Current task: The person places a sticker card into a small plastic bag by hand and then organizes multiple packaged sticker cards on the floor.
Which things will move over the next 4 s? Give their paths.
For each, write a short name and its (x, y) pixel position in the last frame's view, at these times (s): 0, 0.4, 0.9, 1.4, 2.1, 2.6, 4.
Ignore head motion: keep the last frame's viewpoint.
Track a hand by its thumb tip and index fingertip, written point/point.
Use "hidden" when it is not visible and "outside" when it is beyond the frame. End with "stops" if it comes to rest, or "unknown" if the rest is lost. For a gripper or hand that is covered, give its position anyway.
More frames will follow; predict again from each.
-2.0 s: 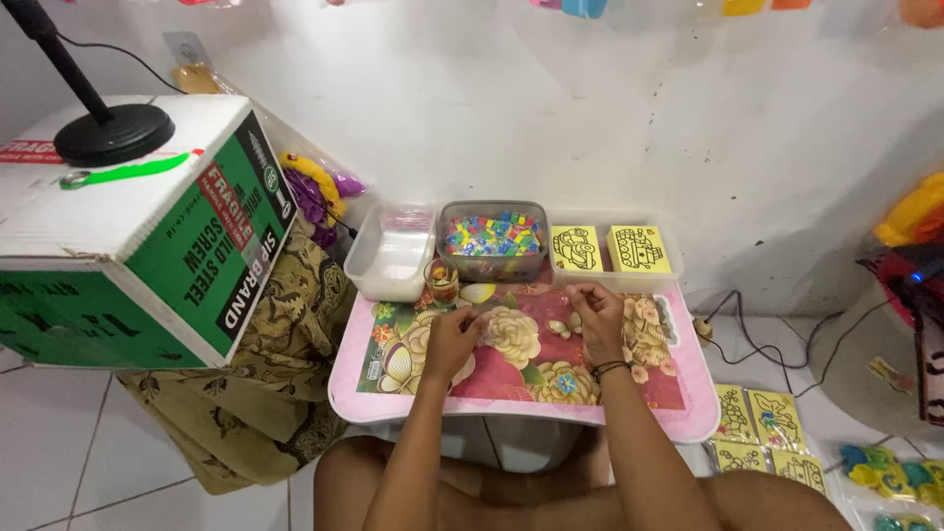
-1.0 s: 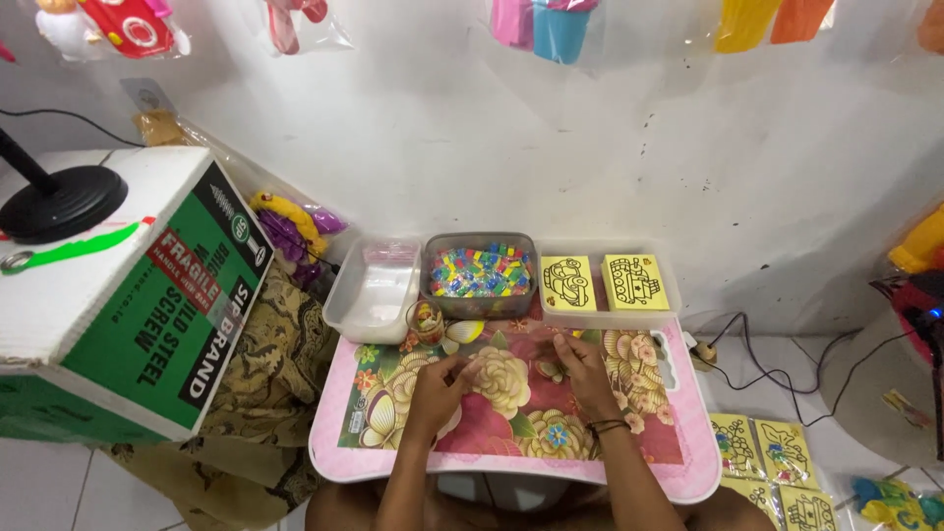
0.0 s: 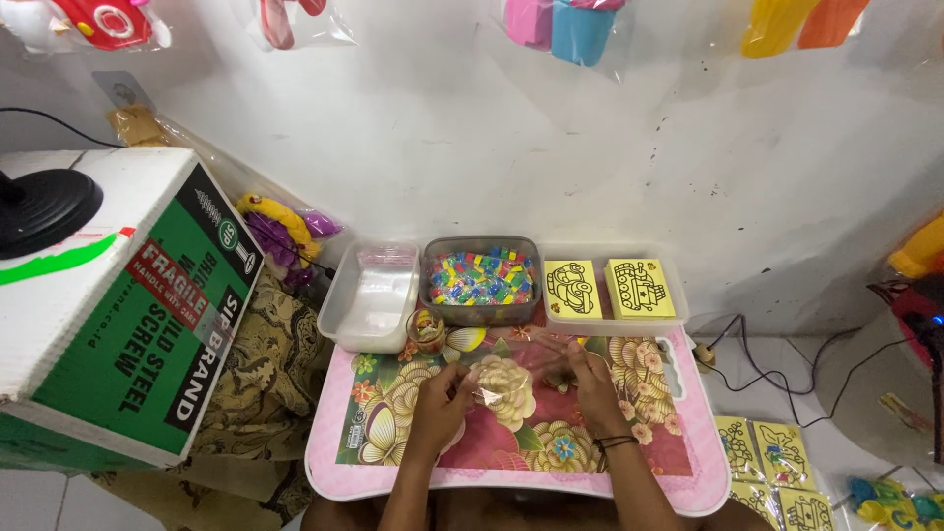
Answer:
clear plastic bag: (519, 366) (517, 367) (525, 357) (497, 351) (499, 348) (496, 347) (506, 358)
yellow tank sticker card: (642, 288) (642, 288) (642, 288) (642, 288) (634, 277) (630, 282) (588, 336)
left hand: (477, 377)/(478, 388) (474, 372)/(476, 379) (481, 366)/(479, 370) (470, 365)/(471, 365) stops
right hand: (574, 340)/(538, 341) (562, 357)/(545, 364) (581, 346)/(560, 324) (632, 298)/(630, 288) (608, 285)/(625, 293) (645, 292)/(648, 274) (603, 349)/(612, 332)

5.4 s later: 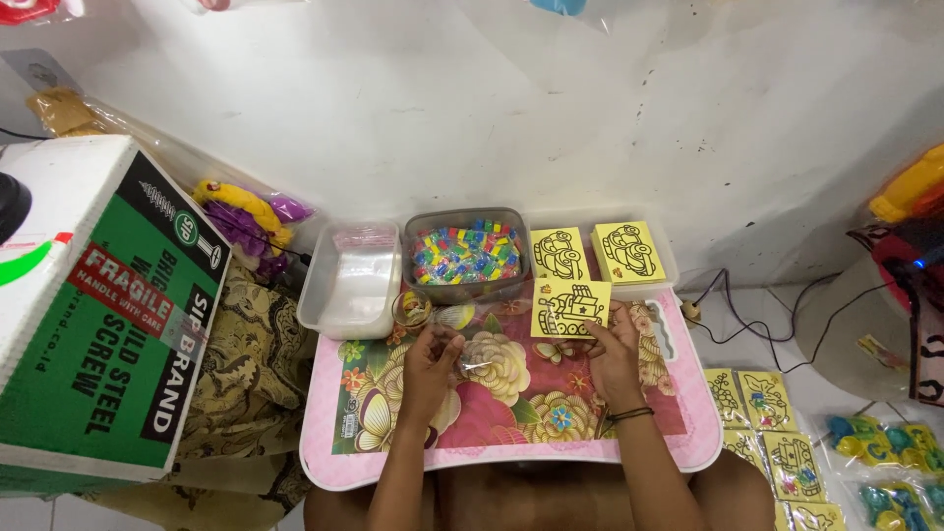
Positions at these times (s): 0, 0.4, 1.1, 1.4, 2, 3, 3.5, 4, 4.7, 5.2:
yellow tank sticker card: (571, 310) (565, 314) (557, 320) (554, 321) (543, 327) (515, 330) (510, 336) (504, 336) (496, 340) (493, 344)
left hand: (460, 338)/(460, 339) (461, 338)/(462, 337) (475, 347)/(476, 343) (465, 340)/(476, 344) (466, 341)/(476, 346) (473, 352)/(471, 344) stops
right hand: (590, 321)/(598, 303) (590, 318)/(591, 303) (562, 325)/(580, 310) (564, 322)/(574, 312) (568, 319)/(564, 320) (549, 335)/(554, 316) (548, 338)/(550, 324) (547, 339)/(546, 327) (542, 344)/(538, 329) (541, 350)/(535, 334)

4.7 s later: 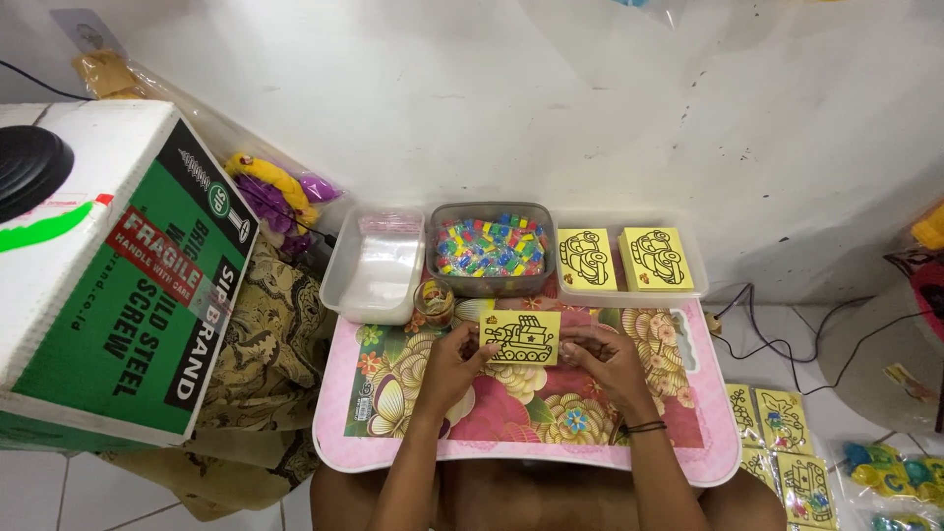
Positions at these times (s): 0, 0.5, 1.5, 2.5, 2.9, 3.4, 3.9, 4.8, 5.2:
left hand: (496, 346)/(493, 340) (498, 348)/(496, 340) (498, 345)/(495, 332) (501, 349)/(501, 330) (500, 350)/(501, 330) (498, 350)/(500, 330) (489, 341)/(497, 331) (483, 332)/(492, 324) (481, 333)/(490, 323)
right hand: (566, 346)/(562, 330) (564, 351)/(558, 335) (570, 347)/(558, 334) (570, 354)/(558, 340) (570, 353)/(559, 337) (567, 356)/(557, 340) (563, 358)/(553, 344) (581, 335)/(577, 301) (590, 333)/(603, 293)

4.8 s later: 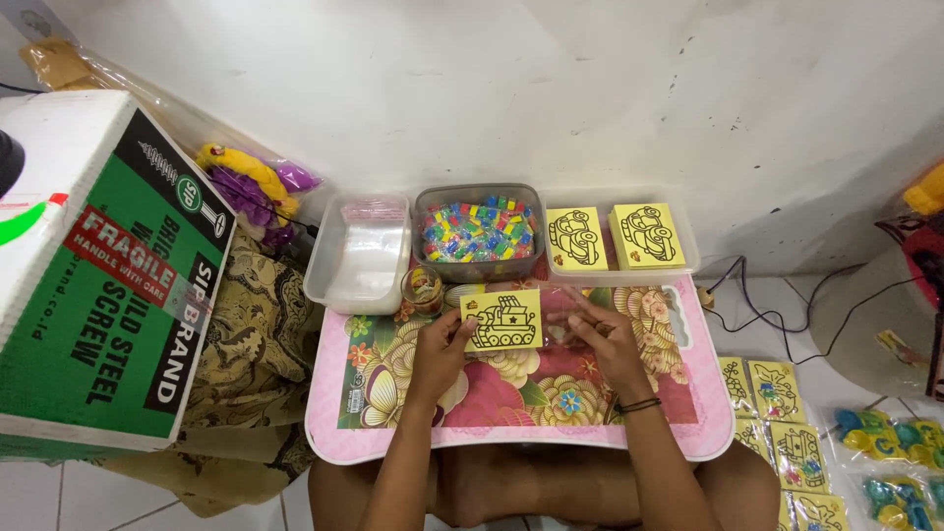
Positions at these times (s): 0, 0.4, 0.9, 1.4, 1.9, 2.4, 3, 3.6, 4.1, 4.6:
small packet of colorful pieces: hidden hidden hidden hidden hidden (498, 207) (508, 213) (583, 250) (575, 309) (531, 301)
right hand: (572, 320)/(567, 285) (582, 316)/(593, 276) (624, 286)/(624, 274) (506, 230)/(481, 231) (501, 250)/(494, 243) (505, 225)/(522, 210) (504, 218)/(531, 219) (603, 245)/(601, 240) (599, 306)/(600, 297) (548, 309)/(553, 298)

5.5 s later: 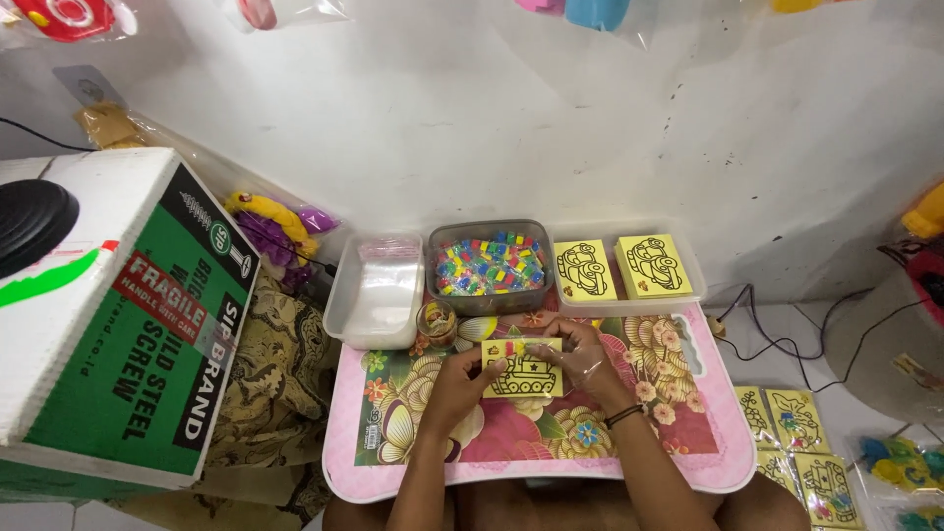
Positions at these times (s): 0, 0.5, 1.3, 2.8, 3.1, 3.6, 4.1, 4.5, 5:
clear plastic bag: (540, 366) (532, 369) (540, 372) (534, 360) (532, 362) (533, 364) (528, 364) (526, 356) (517, 355)
yellow tank sticker card: (522, 367) (515, 369) (524, 372) (516, 362) (513, 364) (515, 364) (511, 364) (507, 358) (504, 356)
small packet of colorful pieces: (516, 350) (510, 352) (513, 354) (503, 341) (501, 343) (503, 343) (502, 345) (496, 340) (486, 334)
left hand: (500, 360)/(507, 354) (498, 354)/(502, 373) (498, 363)/(507, 368) (488, 353)/(494, 361) (490, 353)/(498, 357) (490, 354)/(497, 349) (488, 353)/(496, 355) (482, 346)/(492, 352) (486, 345)/(490, 350)
right hand: (531, 351)/(540, 346) (527, 357)/(529, 348) (528, 360)/(532, 351) (540, 354)/(551, 361) (540, 364)/(548, 361) (533, 358)/(554, 367) (534, 365)/(550, 367) (578, 337)/(558, 303) (485, 314)/(458, 306)

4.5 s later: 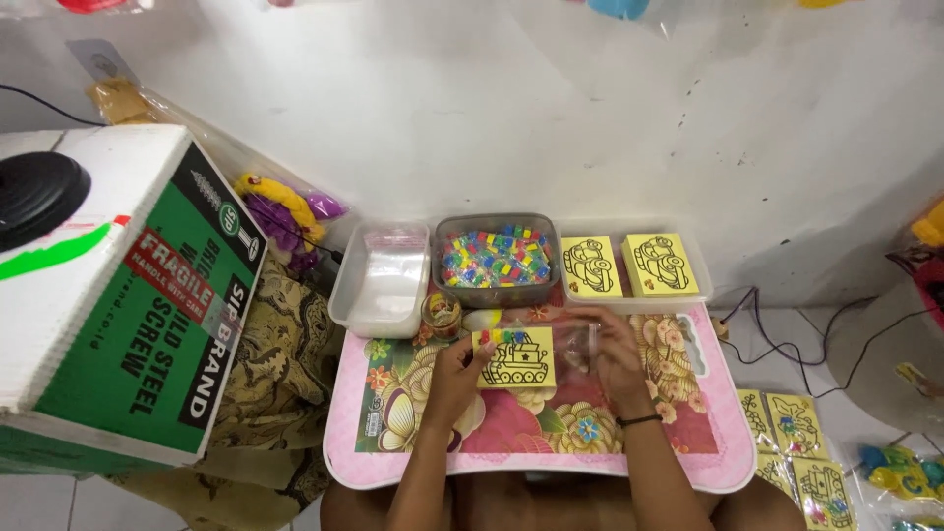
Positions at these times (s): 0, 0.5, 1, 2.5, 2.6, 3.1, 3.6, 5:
right hand: (587, 339)/(568, 303) (496, 311)/(469, 303) (459, 321)/(462, 316) (633, 326)/(634, 317) (616, 335)/(619, 326) (607, 345)/(609, 337) stops

